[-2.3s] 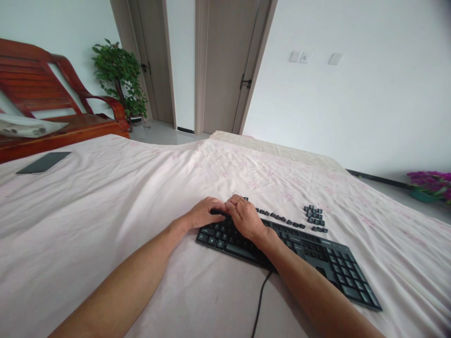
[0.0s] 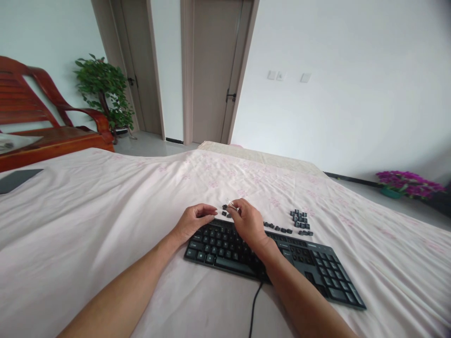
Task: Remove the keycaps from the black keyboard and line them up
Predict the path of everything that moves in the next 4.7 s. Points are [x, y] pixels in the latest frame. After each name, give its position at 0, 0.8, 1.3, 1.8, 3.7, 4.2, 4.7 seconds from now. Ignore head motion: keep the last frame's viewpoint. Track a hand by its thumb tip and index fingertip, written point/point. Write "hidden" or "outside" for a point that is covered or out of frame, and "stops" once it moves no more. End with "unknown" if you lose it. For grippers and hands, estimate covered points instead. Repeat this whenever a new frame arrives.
wire keycap puller: [232, 207] [246, 204] [246, 204] [249, 202] hidden hidden hidden
black keycap: [229, 209] [241, 209] stops
right hand: [230, 207]/[231, 211] [247, 210]/[245, 210] [245, 209]/[244, 209] [247, 210]/[248, 210] [324, 222]/[321, 224] [338, 254]/[343, 269] [335, 221]/[326, 234]

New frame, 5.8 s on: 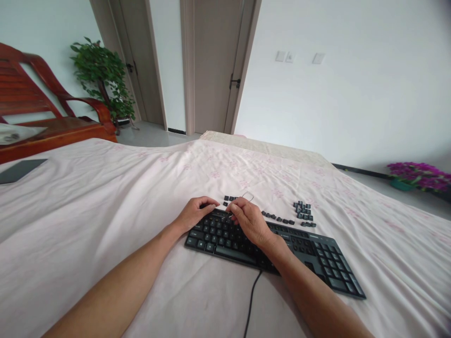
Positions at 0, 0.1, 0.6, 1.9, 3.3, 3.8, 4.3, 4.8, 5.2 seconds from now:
wire keycap puller: [245, 199] [243, 200] [233, 204] [232, 216] [226, 214] [231, 210] [254, 197] [252, 196] [260, 190]
black keycap: hidden hidden hidden hidden [220, 214] [224, 213] [249, 200] stops
left hand: [215, 206]/[219, 205] [215, 206]/[219, 206] [215, 207]/[220, 207] [225, 225]/[226, 217] [221, 216]/[220, 205] [222, 217]/[222, 202] [218, 208]/[220, 203] stops
right hand: [233, 205]/[228, 212] [231, 207]/[227, 213] [228, 208]/[227, 219] [235, 211]/[229, 219] [225, 212]/[225, 214] [234, 208]/[234, 210] [253, 198]/[253, 199] [252, 198]/[252, 200] [257, 189]/[255, 194]

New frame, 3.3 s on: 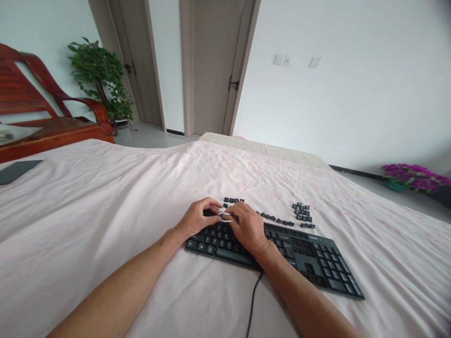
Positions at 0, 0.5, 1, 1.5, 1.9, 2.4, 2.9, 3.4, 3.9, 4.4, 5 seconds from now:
wire keycap puller: [226, 216] [232, 212] [254, 199] [252, 198] [260, 192] [242, 212] [241, 205] [239, 215] [239, 221] [253, 227] [229, 220]
black keycap: [221, 216] [226, 215] [249, 202] stops
black keycap: hidden hidden hidden hidden hidden hidden hidden hidden hidden [244, 222] [223, 219]
left hand: [222, 218]/[221, 207] [222, 219]/[222, 204] [219, 210]/[221, 204] [219, 209]/[221, 206] [219, 209]/[221, 207] [221, 211]/[222, 209] [220, 212]/[222, 211] [224, 223]/[227, 216] [232, 228]/[231, 224] [225, 217]/[226, 215] [227, 221]/[230, 207]
right hand: [226, 214]/[226, 216] [234, 210]/[235, 212] [253, 199]/[253, 201] [252, 200]/[252, 201] [257, 190]/[255, 195] [242, 211]/[241, 213] [232, 212]/[231, 219] [232, 215]/[231, 222] [238, 219]/[234, 225] [244, 218]/[239, 223] [231, 217]/[229, 217]

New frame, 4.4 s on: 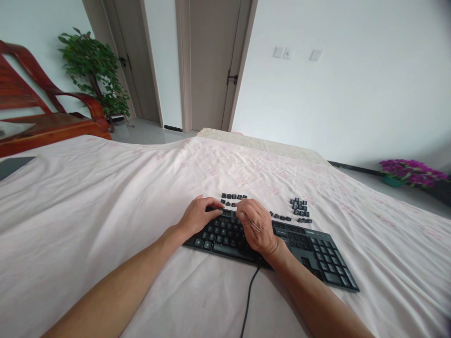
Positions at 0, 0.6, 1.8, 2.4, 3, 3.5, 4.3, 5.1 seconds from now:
wire keycap puller: [250, 222] [226, 215] [252, 192] [253, 192] [253, 192] [250, 193] [245, 194] [240, 193]
black keycap: [241, 217] [220, 214] [250, 199] [250, 199] [250, 199] [250, 199] hidden hidden
right hand: [241, 213]/[236, 218] [228, 212]/[226, 213] [254, 197]/[254, 198] [255, 198]/[254, 199] [255, 197]/[254, 199] [247, 194]/[246, 193] [242, 196]/[244, 196] [238, 195]/[239, 195]

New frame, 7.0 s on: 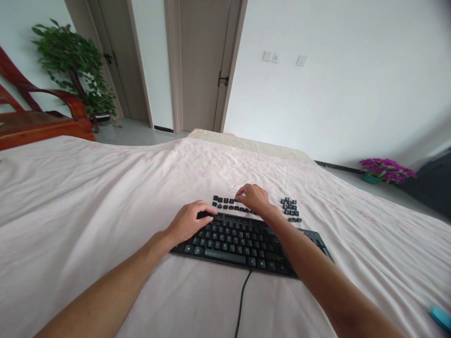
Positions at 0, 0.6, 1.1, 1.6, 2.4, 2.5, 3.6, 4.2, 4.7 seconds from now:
wire keycap puller: [241, 194] [243, 194] [246, 196] [246, 197] [264, 190] [266, 195] [261, 198] [264, 199] [248, 208]
left hand: [211, 218]/[217, 215] [211, 218]/[217, 215] [211, 218]/[217, 215] [211, 218]/[217, 216] [214, 219]/[220, 215] [219, 218]/[224, 214] [226, 221]/[232, 222] [225, 219]/[231, 219] [222, 216]/[228, 212]
right hand: [240, 197]/[239, 196] [240, 195]/[240, 195] [244, 200]/[243, 199] [245, 200]/[243, 199] [263, 186]/[256, 195] [265, 189]/[257, 196] [252, 198]/[248, 196] [256, 196]/[250, 198] [245, 207]/[239, 213]

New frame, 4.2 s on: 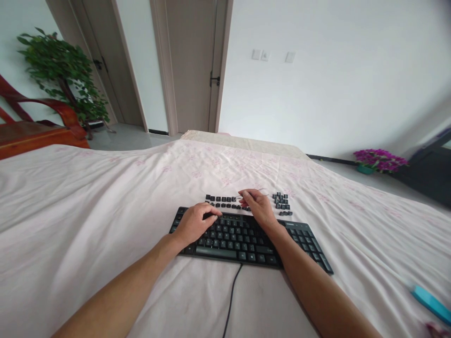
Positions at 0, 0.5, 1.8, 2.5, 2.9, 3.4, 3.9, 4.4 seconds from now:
wire keycap puller: [252, 194] [236, 204] [223, 215] [216, 208] [233, 201] [245, 193] stops
black keycap: hidden hidden hidden [210, 209] [228, 203] [239, 197] stops
left hand: [215, 216]/[221, 216] [212, 213]/[218, 209] [218, 223]/[221, 220] [213, 214]/[213, 194] [213, 214]/[214, 195] [212, 214]/[217, 203] stops
right hand: [244, 192]/[240, 194] [232, 203]/[228, 209] [222, 211]/[219, 219] [220, 210]/[218, 210] [230, 202]/[230, 205] [244, 196]/[244, 196] [244, 198]/[244, 198] [245, 192]/[247, 197]

